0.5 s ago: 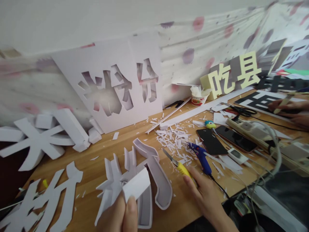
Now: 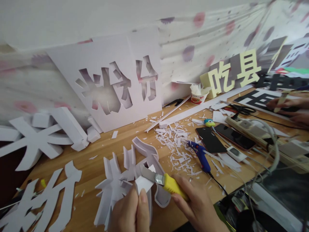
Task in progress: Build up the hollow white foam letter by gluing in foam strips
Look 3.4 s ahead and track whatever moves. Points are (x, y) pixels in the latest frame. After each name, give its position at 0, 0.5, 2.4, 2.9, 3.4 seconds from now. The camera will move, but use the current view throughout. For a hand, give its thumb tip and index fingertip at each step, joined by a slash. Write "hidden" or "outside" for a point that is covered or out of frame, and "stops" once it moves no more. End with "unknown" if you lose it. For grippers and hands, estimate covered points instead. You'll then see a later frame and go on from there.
yellow utility knife: (170, 184) (174, 177) (169, 192) (167, 192) (183, 163)
small white foam strip: hidden (145, 178) hidden (151, 178) hidden
right hand: (171, 194)/(168, 180) (175, 184)/(171, 180) (171, 194)/(168, 181) (169, 203)/(165, 194) (179, 164)/(184, 162)

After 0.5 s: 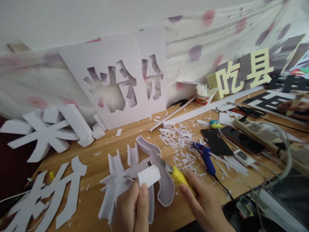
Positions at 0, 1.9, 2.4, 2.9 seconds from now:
yellow utility knife: (178, 177) (173, 191) (171, 191) (187, 164)
small white foam strip: (149, 176) hidden (156, 176) hidden
right hand: (180, 183)/(176, 179) (175, 193)/(172, 181) (174, 202)/(169, 193) (184, 165)/(188, 163)

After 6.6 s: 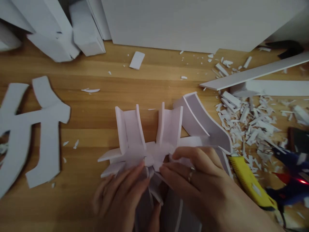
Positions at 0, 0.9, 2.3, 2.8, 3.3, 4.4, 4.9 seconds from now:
small white foam strip: (152, 171) (154, 161) (150, 163) (148, 161) (148, 161) hidden hidden
blue hot glue gun: (295, 175) (295, 175) (295, 175) (295, 175) (295, 175) outside outside
left hand: (147, 198)/(150, 182) (157, 179)/(159, 181) (168, 171)/(157, 182) unknown
right hand: (175, 177)/(159, 177) (165, 167)/(166, 175) unknown

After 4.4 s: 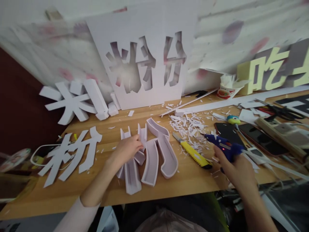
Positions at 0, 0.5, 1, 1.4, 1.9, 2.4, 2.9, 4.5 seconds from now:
blue hot glue gun: (226, 146) (229, 151) (227, 160) (234, 168) (235, 166) (240, 171) (238, 169) outside
left hand: (142, 146)/(141, 150) (135, 147)/(138, 153) (145, 144)/(146, 150) (190, 142)/(188, 146) (195, 144)/(192, 148) (205, 146)/(205, 148) (203, 147)/(204, 152) (209, 127)/(204, 130)
right hand: (214, 148)/(218, 159) (219, 149)/(219, 159) (221, 158)/(214, 170) (227, 165)/(226, 185) (227, 159)/(218, 174) (227, 162)/(223, 179) (218, 158)/(216, 169) (308, 161)/(303, 172)

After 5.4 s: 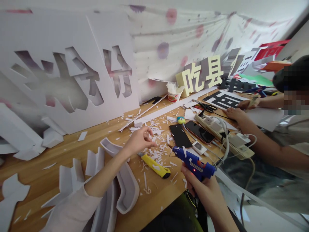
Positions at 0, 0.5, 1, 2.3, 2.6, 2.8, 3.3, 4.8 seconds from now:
blue hot glue gun: (195, 164) (189, 166) (190, 165) (185, 170) (186, 172) (185, 174) (186, 175) (180, 188)
left hand: (158, 145)/(154, 140) (163, 133)/(168, 134) (176, 150)/(173, 151) (166, 151)/(163, 151) (165, 156)/(163, 156) (165, 159)/(162, 158) (157, 149)/(153, 152) (160, 161)/(157, 163)
right hand: (180, 164)/(182, 170) (175, 167)/(178, 170) (175, 165)/(178, 170) (172, 173)/(175, 170) (171, 175)/(174, 172) (170, 175)/(171, 174) (173, 173)/(177, 177) (178, 182)/(173, 179)

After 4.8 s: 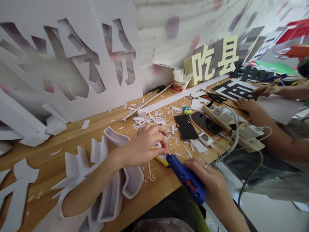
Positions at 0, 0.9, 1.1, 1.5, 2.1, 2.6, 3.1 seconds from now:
blue hot glue gun: (187, 179) (210, 155) (214, 151) (207, 150) (202, 152) (203, 158) (199, 163)
left hand: (168, 152)/(165, 154) (155, 104)/(157, 109) (157, 119)/(159, 120) (159, 115)/(158, 118) (161, 119)/(159, 121) (160, 118)/(148, 132) (151, 126)/(151, 128)

